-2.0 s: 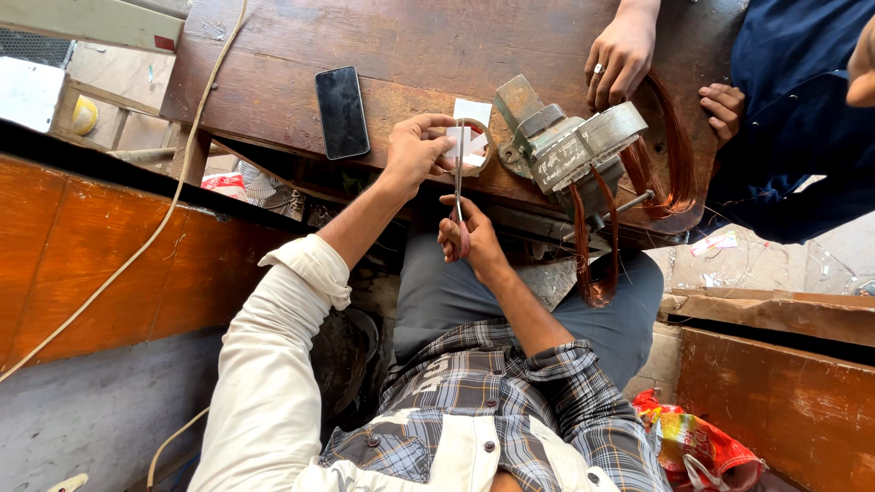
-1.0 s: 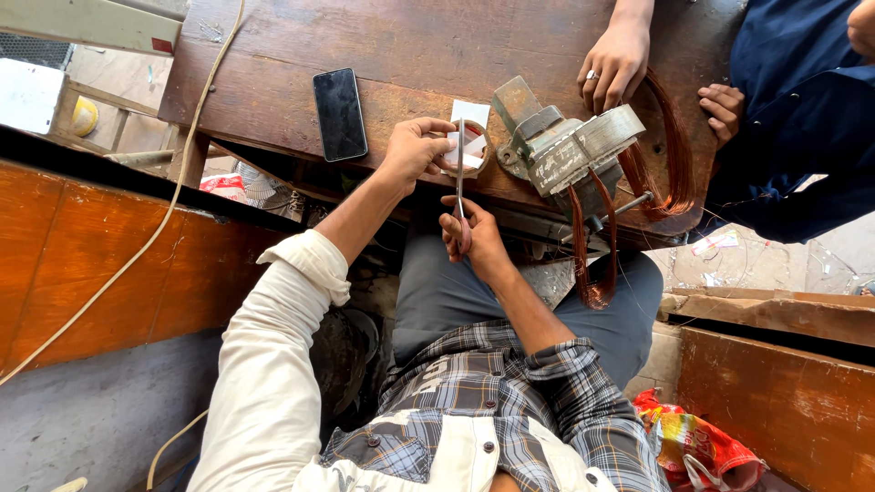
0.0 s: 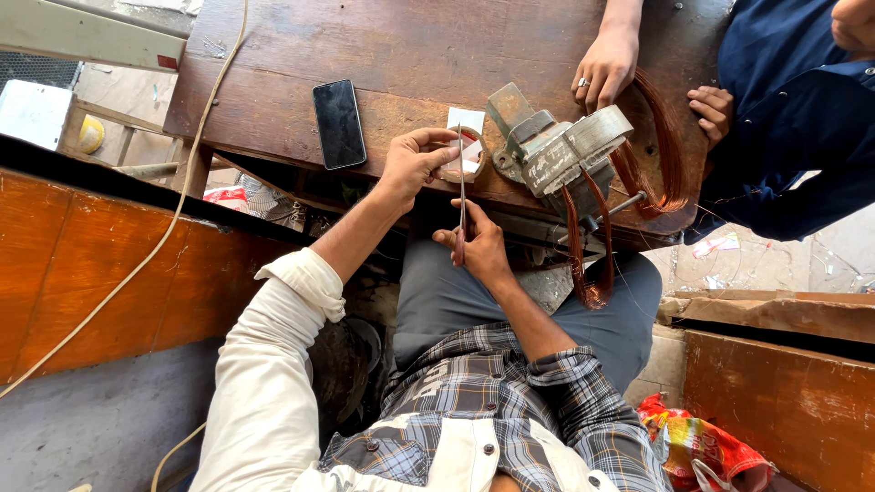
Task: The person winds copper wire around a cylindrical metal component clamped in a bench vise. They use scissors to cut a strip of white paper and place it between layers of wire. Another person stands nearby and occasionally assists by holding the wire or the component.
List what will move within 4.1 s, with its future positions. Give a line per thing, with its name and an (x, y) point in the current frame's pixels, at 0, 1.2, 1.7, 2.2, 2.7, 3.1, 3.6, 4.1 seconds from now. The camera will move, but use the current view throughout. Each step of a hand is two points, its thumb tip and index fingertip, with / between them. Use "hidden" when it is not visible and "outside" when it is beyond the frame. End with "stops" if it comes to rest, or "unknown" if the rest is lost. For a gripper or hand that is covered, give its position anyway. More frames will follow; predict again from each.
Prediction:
scissors with pink handles: (462, 204) (455, 200) (449, 135) stops
small white paper strip: (457, 145) (435, 171) (399, 230) (513, 259) (601, 189) (582, 173) stops
left hand: (456, 149)/(457, 137) (427, 171)/(432, 164) (391, 230)/(395, 222) (502, 265)/(511, 247) (520, 186)/(510, 145) (542, 187)/(530, 104) stops
right hand: (432, 234)/(452, 200) (426, 236)/(451, 193) (439, 178)/(438, 162) (516, 268)/(528, 252) (608, 200)/(618, 190) (586, 180)/(590, 174) (581, 177)/(586, 168) (590, 173)/(592, 167)

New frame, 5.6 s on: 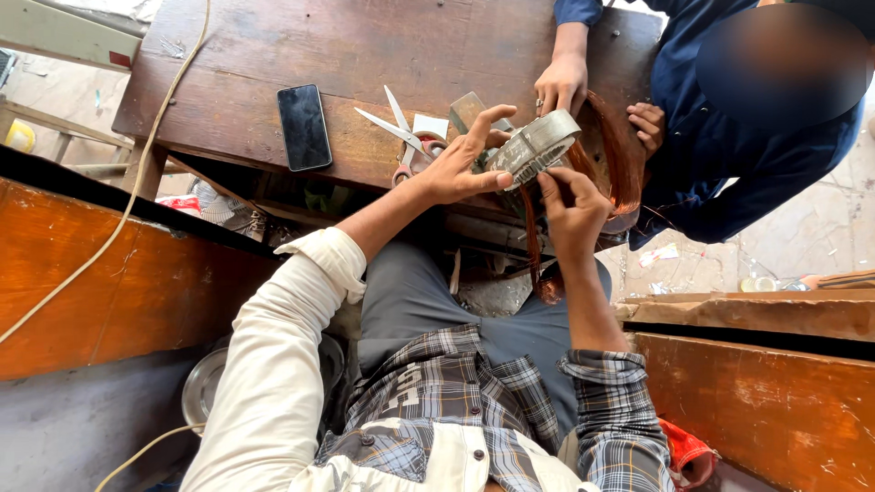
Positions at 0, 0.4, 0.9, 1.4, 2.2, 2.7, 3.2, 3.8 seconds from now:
scissors with pink handles: (412, 139) (412, 139) (412, 139) (412, 139) (418, 130) (411, 225) (424, 160) (427, 131)
small white paper strip: (541, 172) (545, 167) hidden hidden (374, 187) (394, 191) (390, 190) (488, 206)
left hand: (505, 181)/(509, 108) (509, 178)/(507, 108) (469, 214)/(453, 175) (442, 244)/(444, 221) (369, 191)/(370, 181) (390, 191)/(392, 184) (386, 191)/(389, 182) (443, 232)/(445, 206)
right hand: (542, 175)/(549, 171) (548, 174)/(551, 171) (547, 187)/(565, 172) (526, 227)/(524, 223) (422, 168)/(440, 131) (396, 278)/(407, 214) (420, 212)/(439, 162) (495, 215)/(498, 208)

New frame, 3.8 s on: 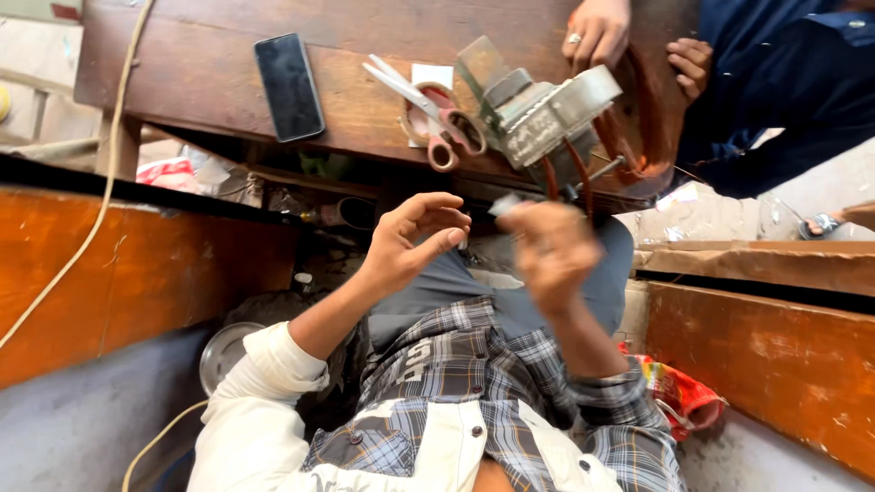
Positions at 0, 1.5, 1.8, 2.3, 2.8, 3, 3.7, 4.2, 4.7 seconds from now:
scissors with pink handles: (428, 108) (428, 108) (375, 112) (383, 130) (369, 122) (369, 122) (372, 134) (397, 227) (390, 225)
small white paper strip: hidden hidden hidden hidden hidden (387, 126) (334, 170) (345, 181) (363, 190)
left hand: (453, 232)/(455, 203) (433, 168)/(443, 171) (362, 166)/(374, 171) (358, 161)/(345, 155) (352, 184)/(345, 174) (353, 165)/(346, 153) (338, 169)/(338, 166) (340, 183)/(344, 171) (360, 194)/(362, 180)
right hand: (511, 215)/(516, 210) (575, 152)/(579, 153) (578, 223)/(582, 221) (435, 135)/(434, 126) (420, 127)/(421, 112) (398, 120)/(401, 117) (372, 155)/(387, 143) (377, 264)/(381, 211) (374, 283)/(378, 214)

